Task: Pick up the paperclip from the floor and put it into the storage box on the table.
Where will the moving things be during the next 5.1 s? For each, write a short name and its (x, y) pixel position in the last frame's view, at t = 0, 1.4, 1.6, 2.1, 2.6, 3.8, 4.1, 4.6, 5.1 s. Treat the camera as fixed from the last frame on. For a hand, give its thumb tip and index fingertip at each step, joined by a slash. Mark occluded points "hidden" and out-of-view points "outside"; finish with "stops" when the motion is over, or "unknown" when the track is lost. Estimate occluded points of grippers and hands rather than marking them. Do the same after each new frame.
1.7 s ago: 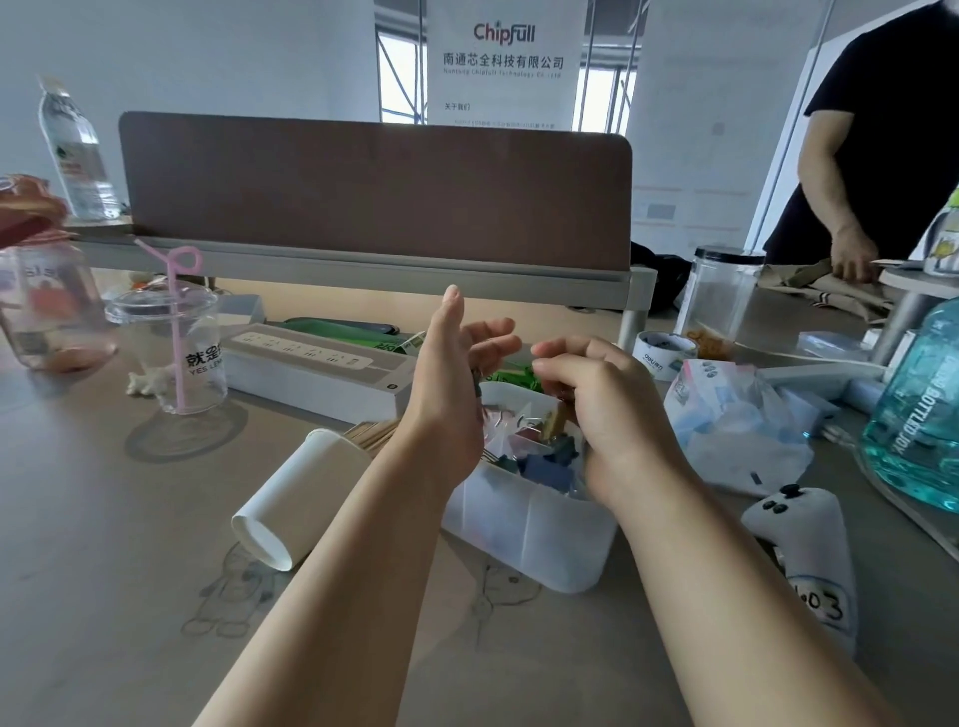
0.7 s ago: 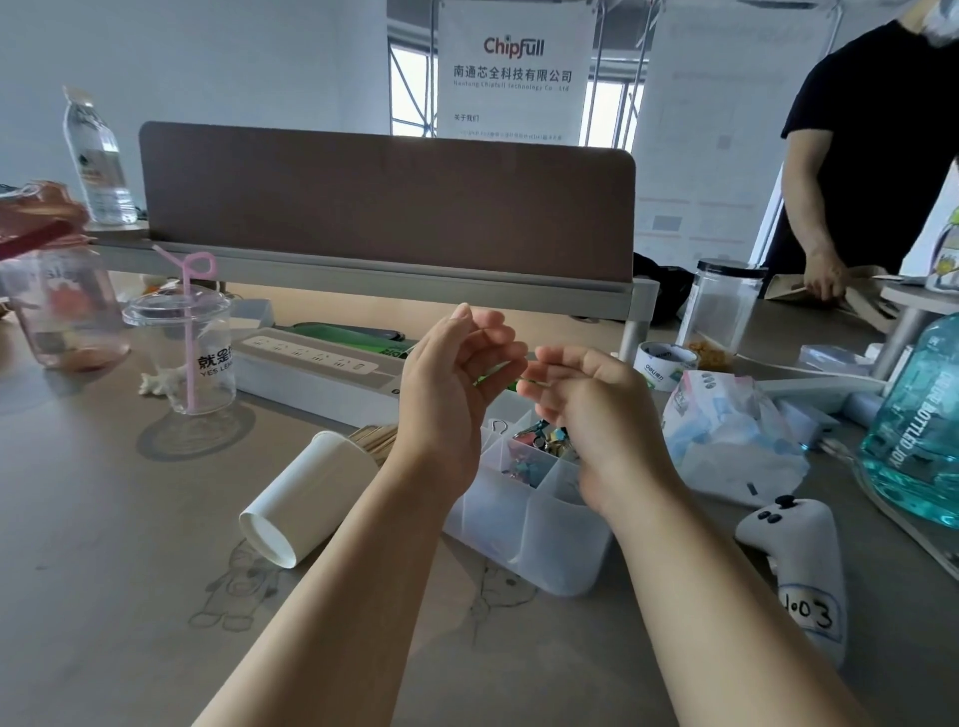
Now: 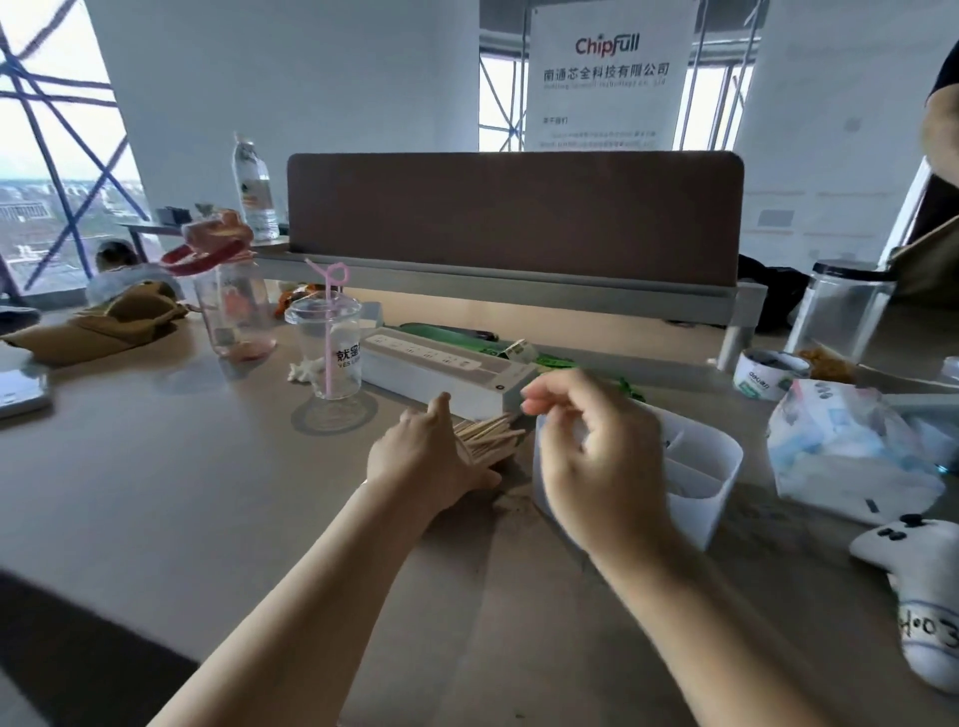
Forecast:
white paper cup: hidden (357, 489) (343, 488) (321, 464) (296, 467) (296, 467) (296, 467) (296, 467) (302, 492)
bunch of wooden stir sticks: hidden (399, 407) (368, 410) (346, 403) (343, 408) (343, 408) hidden hidden hidden
bunch of wooden stir sticks: hidden hidden hidden (429, 433) (474, 443) (511, 346) (492, 222) (362, 174) (238, 127)
left hand: (500, 471)/(443, 395) (403, 465)/(362, 410) (396, 474)/(351, 397) (361, 454)/(320, 377) (505, 490)/(438, 392) (504, 355)/(487, 358) (483, 239)/(471, 259) (359, 144)/(375, 203) (223, 92)/(264, 147)
right hand: (559, 407)/(524, 391) (379, 386)/(400, 333) (351, 389)/(347, 348) (481, 440)/(477, 403) (517, 442)/(502, 395) (530, 409)/(514, 402) (504, 361)/(488, 365) (389, 418)/(396, 375) (268, 492)/(329, 399)

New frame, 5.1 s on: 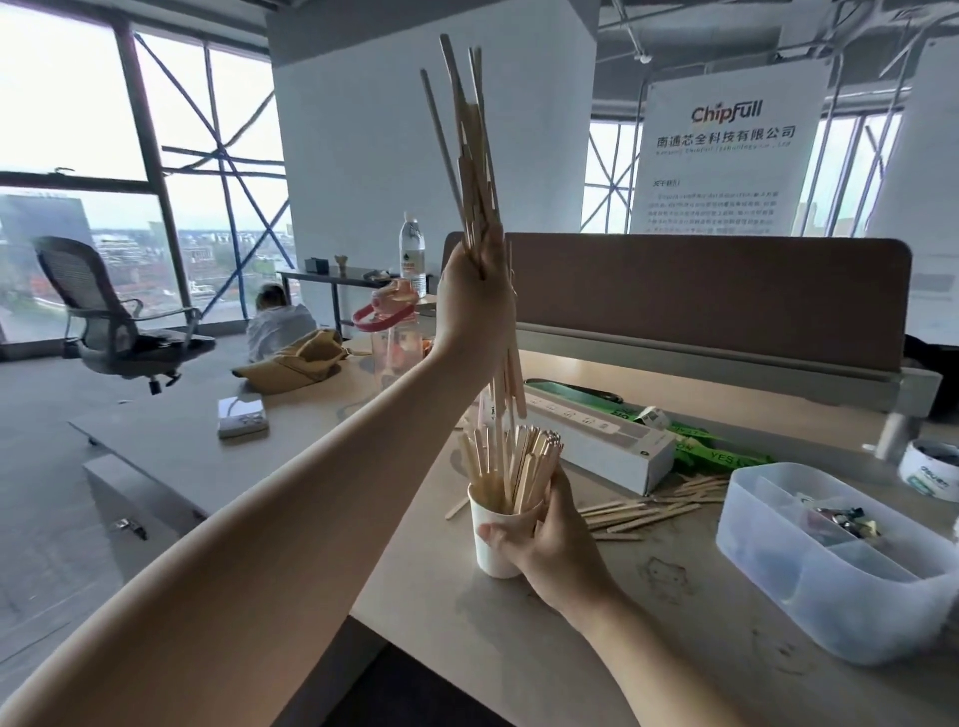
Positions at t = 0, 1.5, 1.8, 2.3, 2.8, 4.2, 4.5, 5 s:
bunch of wooden stir sticks: (485, 247) (522, 432) (516, 449) (509, 458) (509, 458) hidden hidden hidden
bunch of wooden stir sticks: (626, 517) (626, 517) (626, 517) (626, 517) (570, 524) (576, 310) (566, 367) (585, 329)
single wooden stir stick: hidden hidden hidden hidden hidden (515, 303) (499, 391) (475, 335)
left hand: (491, 230)/(506, 264) (510, 374)/(522, 402) (517, 355)/(532, 369) (470, 345)/(495, 353) (455, 509)/(445, 489) (467, 402)/(465, 392) (458, 392)/(464, 371) (469, 347)/(468, 341)
right hand: (475, 529)/(518, 455) (560, 373)/(599, 367) (564, 318)/(551, 315) (526, 317)/(502, 332) (561, 533)/(572, 478) (550, 286)/(560, 322) (534, 364)/(552, 390) (546, 322)/(561, 351)

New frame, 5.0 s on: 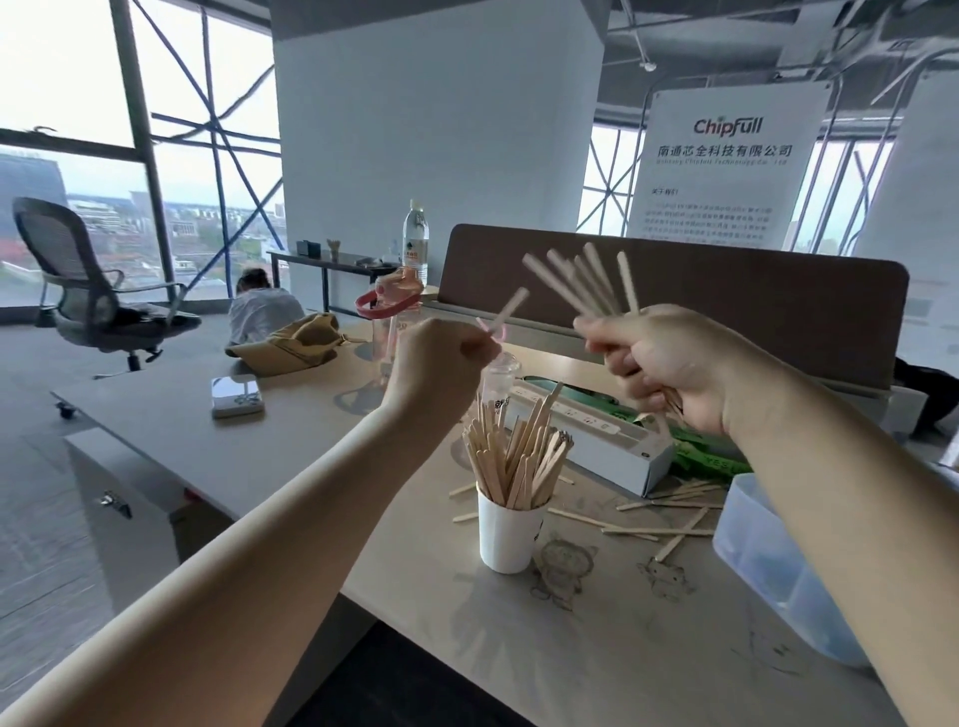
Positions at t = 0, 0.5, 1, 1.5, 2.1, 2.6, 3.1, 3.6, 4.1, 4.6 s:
white paper cup: (509, 532) (509, 532) (509, 532) (509, 532) (513, 532) (524, 532) (524, 528) (499, 501) (459, 448) (456, 449)
bunch of wooden stir sticks: (622, 327) (549, 355) (541, 437) (534, 458) hidden hidden hidden hidden hidden hidden
single wooden stir stick: (494, 327) (491, 406) (503, 422) hidden hidden hidden hidden hidden hidden hidden
single wooden stir stick: hidden hidden (567, 488) (615, 674) (645, 685) (618, 390) (560, 426) hidden hidden hidden
bunch of wooden stir sticks: (662, 517) (662, 517) (662, 517) (662, 517) (662, 517) (662, 517) (662, 517) (662, 517) (658, 500) (654, 535)
left hand: (488, 338)/(486, 333) (519, 397)/(501, 389) (506, 383)/(505, 365) (485, 387)/(483, 365) (551, 530)/(504, 463) (531, 539)/(517, 480) (553, 539)/(525, 482) (525, 500)/(498, 467) (474, 442)/(450, 421) (463, 430)/(404, 408)
right hand: (574, 318)/(588, 348) (525, 335)/(515, 372) (546, 329)/(531, 342) (599, 350)/(588, 358) (629, 620)/(626, 618) (669, 342)/(672, 328) (573, 372)/(547, 367) (637, 476)/(643, 481) (644, 481)/(665, 474) (615, 518)/(648, 503)

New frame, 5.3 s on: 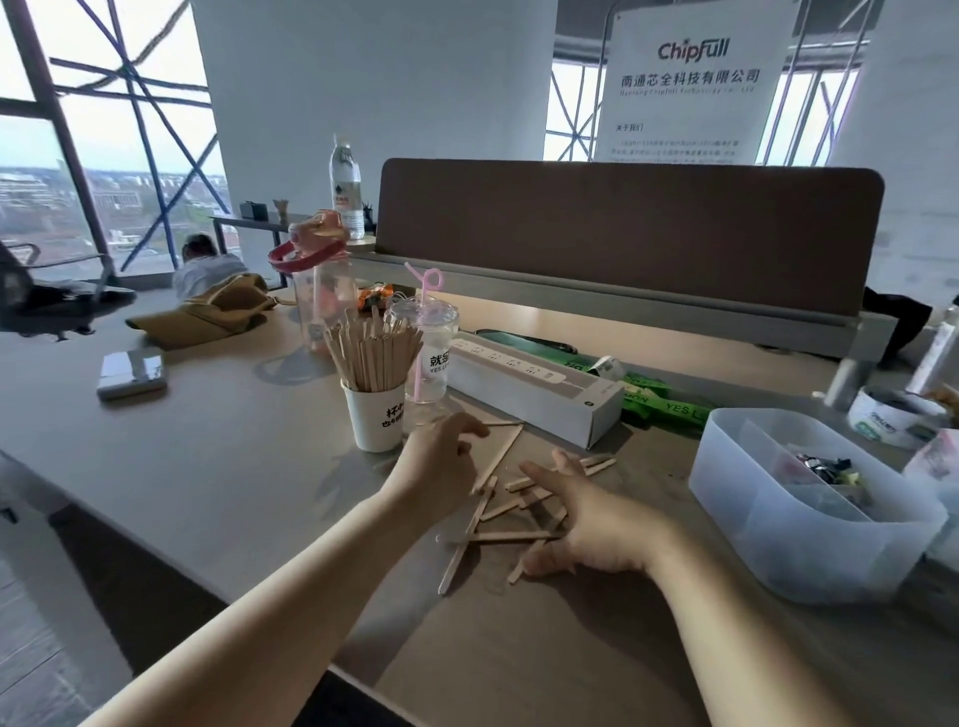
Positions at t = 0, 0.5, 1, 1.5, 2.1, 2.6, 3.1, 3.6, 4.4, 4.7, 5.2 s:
bunch of wooden stir sticks: (509, 507) (508, 488) (518, 495) (504, 478) (465, 395) (473, 361) (486, 437) (491, 440) (438, 396) (270, 261) (294, 177)
left hand: (457, 449)/(485, 426) (521, 485)/(477, 448) (482, 501)/(477, 490) (476, 477)/(466, 482) (473, 393)/(487, 403) (476, 367)/(498, 380) (505, 417)/(503, 422) (513, 405)/(519, 425) (486, 392)/(486, 414) (332, 255)/(323, 294) (344, 160)/(337, 210)
right hand: (514, 562)/(513, 454) (570, 437)/(572, 415) (579, 448)/(562, 434) (592, 459)/(568, 453) (532, 464)/(530, 403) (559, 400)/(544, 406) (515, 426)/(508, 411) (553, 393)/(518, 416) (550, 372)/(530, 383) (354, 431)/(406, 375) (345, 424)/(363, 394)

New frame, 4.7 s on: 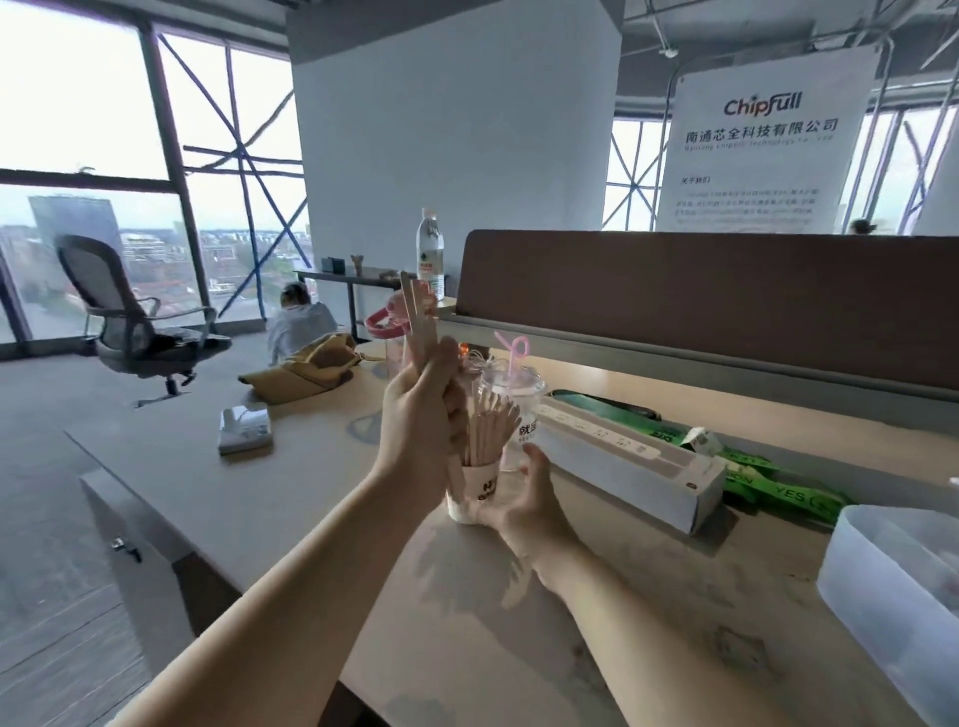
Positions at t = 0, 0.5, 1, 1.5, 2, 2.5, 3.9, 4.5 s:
white paper cup: (474, 490) (466, 494) (465, 497) (466, 497) (464, 489) (432, 503) hidden hidden
bunch of wooden stir sticks: (432, 375) (439, 293) (449, 368) (470, 426) (470, 428) (441, 443) hidden hidden
left hand: (454, 345)/(451, 386) (464, 257)/(458, 303) (478, 329)/(471, 346) (453, 308)/(478, 309) (456, 345)/(471, 344) (215, 477)/(232, 456) unknown
right hand: (455, 505)/(503, 448) (445, 497)/(461, 466) (442, 498)/(457, 465) (440, 499)/(459, 463) (440, 493)/(463, 461) (249, 574)/(252, 561) outside outside

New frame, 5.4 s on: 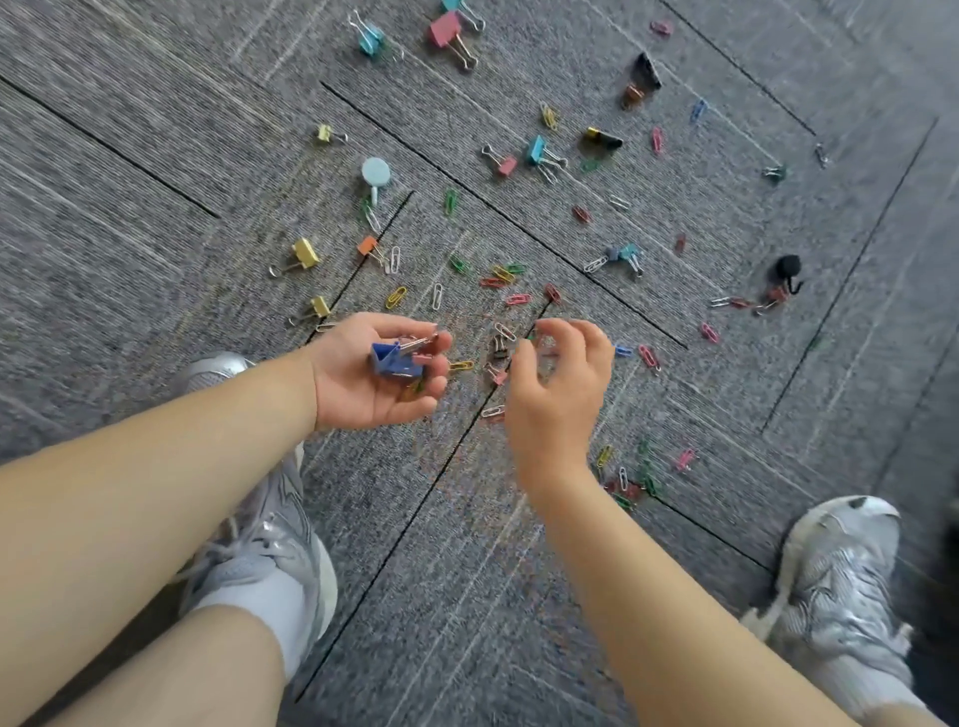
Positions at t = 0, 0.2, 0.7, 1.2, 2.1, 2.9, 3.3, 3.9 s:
handful of clips with blue binder clip: (399, 358) (391, 357) (440, 391) (454, 437) (457, 441) (417, 367) (388, 354) (386, 393)
handful of colored paperclips: (506, 375) (506, 375) (506, 375) (506, 375) (506, 375) (506, 375) (509, 379) (510, 410)
left hand: (440, 332)/(451, 344) (423, 344)/(448, 349) (443, 369)/(467, 375) (482, 399)/(493, 412) (513, 407)/(521, 421) (458, 333)/(455, 338) (415, 319)/(419, 324) (416, 360)/(420, 367)
right hand: (524, 334)/(534, 315) (522, 380)/(571, 345) (544, 444)/(545, 438) (479, 435)/(483, 426) (619, 486)/(616, 486) (583, 293)/(613, 272) (486, 369)/(489, 330) (475, 405)/(506, 352)

